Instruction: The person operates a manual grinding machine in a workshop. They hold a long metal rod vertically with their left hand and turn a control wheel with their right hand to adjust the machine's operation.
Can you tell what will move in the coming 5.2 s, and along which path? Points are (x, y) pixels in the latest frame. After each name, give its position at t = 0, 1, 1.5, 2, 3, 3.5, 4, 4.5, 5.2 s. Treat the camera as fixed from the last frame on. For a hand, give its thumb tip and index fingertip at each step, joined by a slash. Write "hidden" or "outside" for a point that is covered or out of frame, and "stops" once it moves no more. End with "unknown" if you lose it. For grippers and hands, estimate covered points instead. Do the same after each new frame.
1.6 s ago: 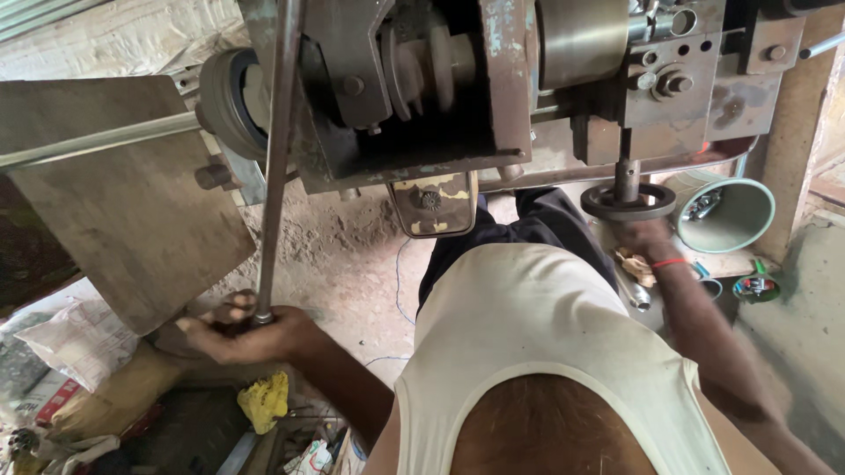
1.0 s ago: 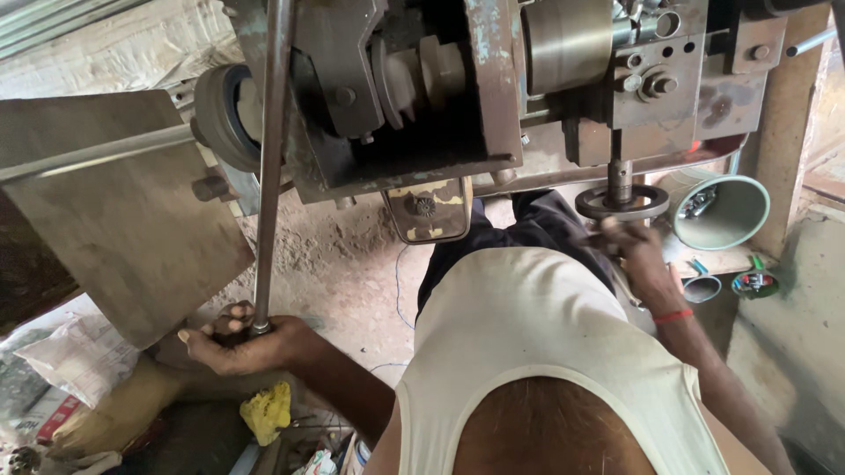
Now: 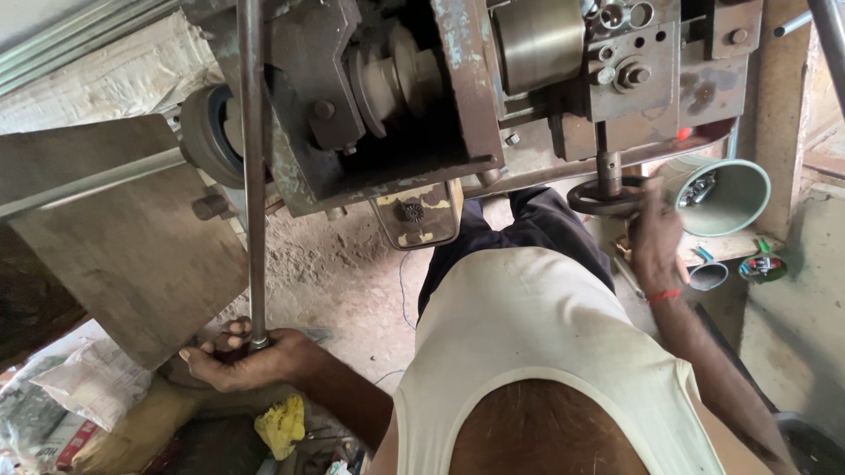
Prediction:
left hand: (225, 337)/(189, 345) (230, 332)/(193, 344) (229, 341)/(196, 345) (207, 360)/(205, 345) (241, 330)/(201, 352) (229, 335)/(192, 347) (233, 322)/(192, 348) (219, 349)/(199, 344) (229, 338)/(195, 352)
right hand: (646, 186)/(621, 216) (588, 214)/(581, 214) (628, 194)/(613, 215) (694, 168)/(650, 207) (583, 220)/(576, 214) (617, 218)/(605, 212) (678, 178)/(633, 194) (695, 170)/(654, 209) (626, 203)/(619, 212)

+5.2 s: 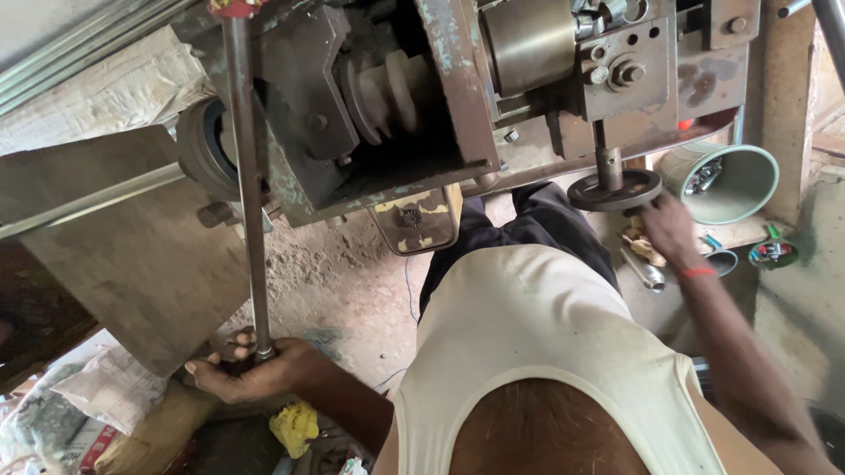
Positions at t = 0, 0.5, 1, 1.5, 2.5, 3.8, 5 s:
left hand: (233, 345)/(200, 360) (250, 336)/(218, 360) (225, 357)/(206, 358) (191, 375)/(209, 359) (212, 363)/(191, 356) (212, 364)/(215, 354) (261, 332)/(222, 362)
right hand: (630, 202)/(622, 211) (607, 211)/(605, 199) (589, 213)/(588, 204) (691, 172)/(643, 202) (613, 224)/(600, 223) (696, 170)/(649, 188) (604, 206)/(597, 201)

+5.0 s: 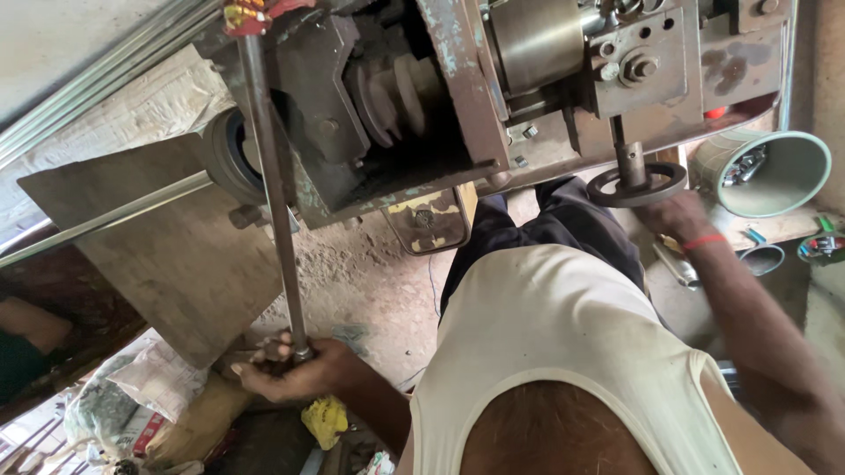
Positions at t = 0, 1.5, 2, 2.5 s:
left hand: (279, 335)/(243, 365) (243, 378)/(231, 354) (228, 379)/(239, 360) (248, 350)/(233, 361)
right hand: (627, 199)/(620, 193) (717, 153)/(679, 194) (663, 194)/(655, 193) (612, 206)/(606, 195)

